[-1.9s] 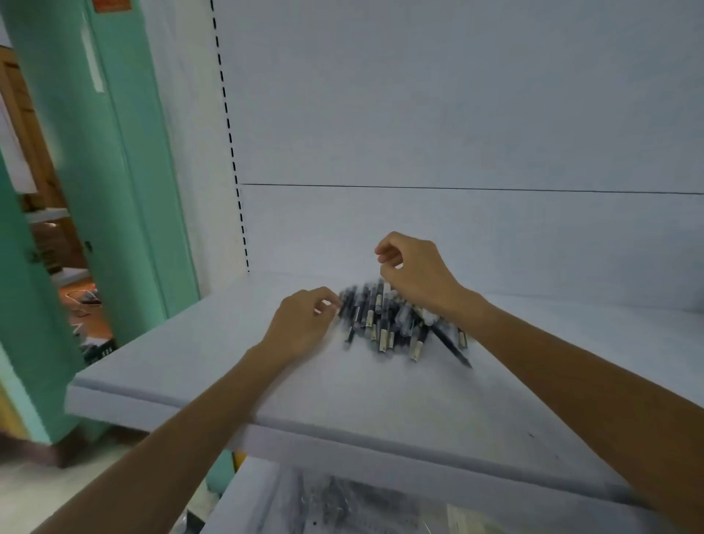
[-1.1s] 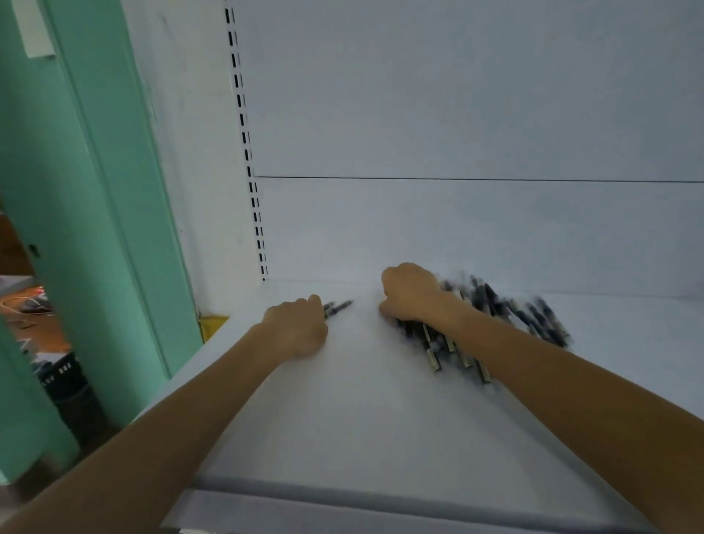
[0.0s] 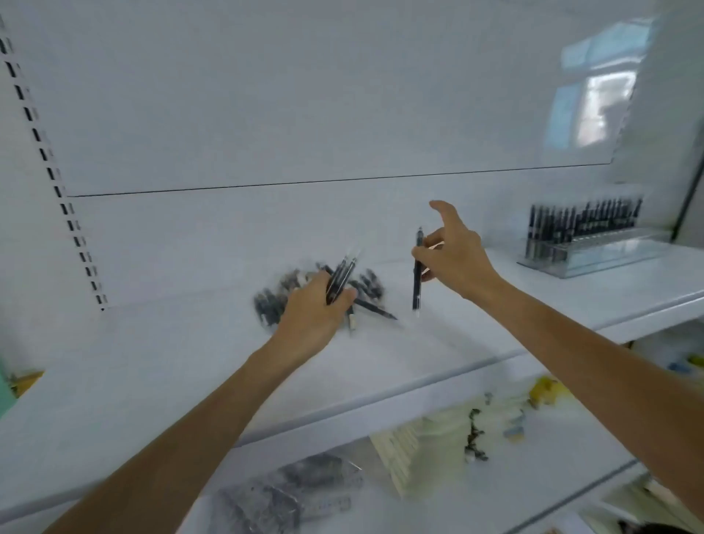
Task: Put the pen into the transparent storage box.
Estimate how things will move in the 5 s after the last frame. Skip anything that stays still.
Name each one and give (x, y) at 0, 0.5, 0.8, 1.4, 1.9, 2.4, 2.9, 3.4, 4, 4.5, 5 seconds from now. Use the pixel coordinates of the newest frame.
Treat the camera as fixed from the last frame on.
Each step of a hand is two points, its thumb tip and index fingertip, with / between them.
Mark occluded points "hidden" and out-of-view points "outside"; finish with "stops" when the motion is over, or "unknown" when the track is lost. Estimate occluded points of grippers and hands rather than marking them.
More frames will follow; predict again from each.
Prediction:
black pen with clear cap: (418, 270) (690, 271) outside (653, 219) (597, 198) (596, 201) (588, 222) (597, 198) (585, 225) hidden hidden
small bunch of black pens: (340, 281) (619, 261) (677, 258) (635, 231) (586, 231) (577, 244) (580, 245) (577, 245) (576, 248) (592, 230) (601, 241)
left hand: (354, 282)/(343, 301) (625, 270)/(616, 286) (684, 263)/(665, 275) (641, 237)/(635, 248) (592, 230)/(587, 250) (584, 245)/(574, 263) (587, 245)/(578, 263) (578, 249)/(582, 265) (580, 251)/(578, 265) (597, 233)/(595, 247) (611, 239)/(607, 251)
right hand: (416, 248)/(425, 202) (693, 255)/outside outside (661, 204)/(679, 176) (598, 188)/(607, 157) (596, 192)/(602, 160) (586, 224)/(583, 191) (596, 194)/(604, 158) (581, 223)/(583, 188) (601, 214)/(591, 202) (627, 185)/(633, 162)

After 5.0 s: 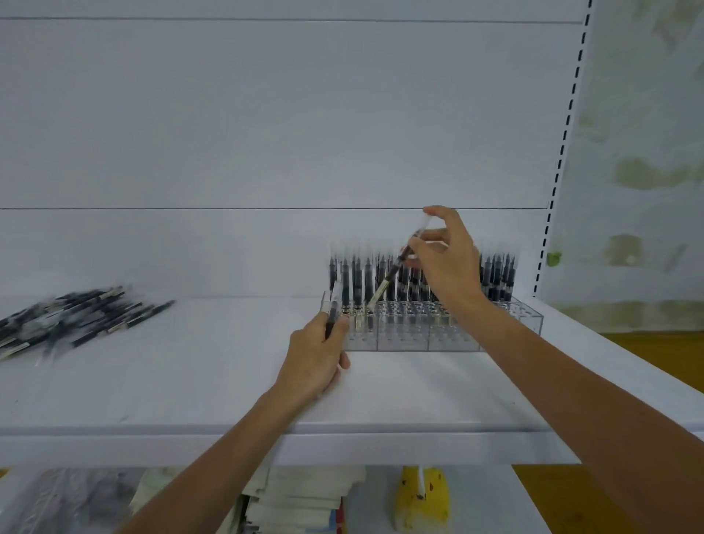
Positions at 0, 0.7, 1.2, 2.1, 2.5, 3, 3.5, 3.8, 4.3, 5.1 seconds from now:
small bunch of black pens: (333, 310) (343, 313) (360, 304) (402, 269) (394, 286) hidden hidden hidden hidden hidden
black pen with clear cap: (398, 264) (381, 286) hidden hidden hidden hidden hidden hidden hidden hidden
left hand: (346, 310)/(350, 326) (339, 324)/(346, 340) (369, 305)/(377, 322) (398, 364)/(398, 354) (389, 352)/(391, 352) (232, 344)/(240, 350) outside outside outside/(6, 321) outside
right hand: (413, 238)/(421, 208) (380, 272)/(375, 236) (358, 287)/(357, 266) (402, 247)/(403, 219) (396, 278)/(395, 235) (275, 275)/(269, 233) outside outside (6, 288)/(5, 285) outside

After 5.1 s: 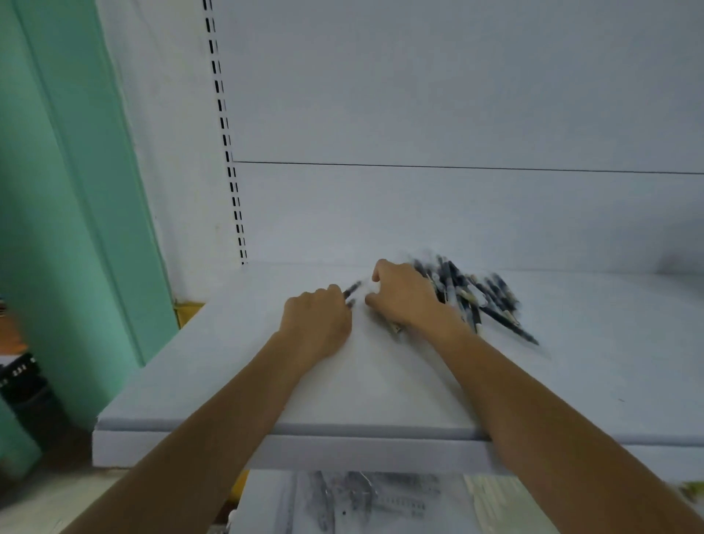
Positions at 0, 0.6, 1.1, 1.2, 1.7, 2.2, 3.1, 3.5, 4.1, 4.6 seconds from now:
black pen with clear cap: hidden (410, 282) outside outside outside outside outside outside hidden hidden
small bunch of black pens: (350, 293) (351, 263) outside outside outside outside outside outside outside outside
left hand: (346, 293)/(331, 298) (347, 264)/(343, 288) outside outside outside outside outside outside outside outside
right hand: (371, 292)/(378, 279) (406, 251)/(411, 214) outside outside outside outside outside outside outside outside

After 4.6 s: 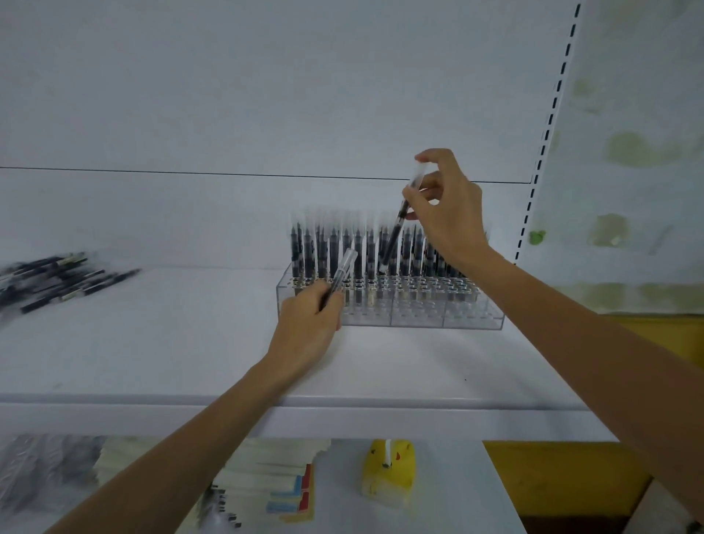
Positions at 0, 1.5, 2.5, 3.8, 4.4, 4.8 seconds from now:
small bunch of black pens: (338, 280) (419, 221) (409, 259) hidden hidden hidden
left hand: (335, 288)/(336, 313) (397, 344)/(403, 336) (390, 329)/(395, 324) outside outside outside
right hand: (408, 186)/(417, 157) (425, 201)/(438, 164) (406, 260)/(408, 204) outside outside outside

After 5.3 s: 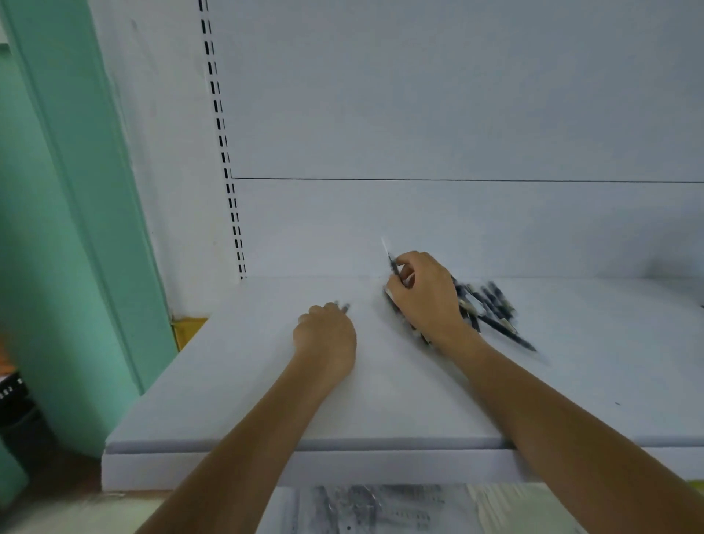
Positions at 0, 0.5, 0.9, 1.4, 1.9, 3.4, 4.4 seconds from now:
black pen with clear cap: (396, 269) (467, 274) outside outside outside hidden hidden
small bunch of black pens: (342, 309) (422, 302) outside outside outside outside outside
left hand: (332, 327)/(328, 308) (430, 312)/(424, 304) outside outside outside outside outside
right hand: (394, 271)/(394, 263) (468, 254)/(476, 251) outside outside outside outside outside

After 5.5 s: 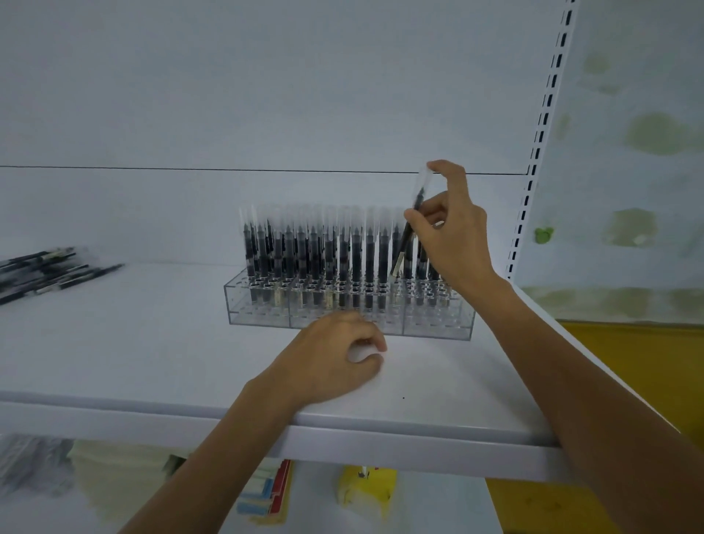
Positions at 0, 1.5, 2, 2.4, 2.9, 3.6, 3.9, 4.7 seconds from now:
left hand: (382, 353)/(389, 345) outside outside outside outside outside outside outside
right hand: (407, 208)/(428, 164) outside outside outside outside outside outside outside

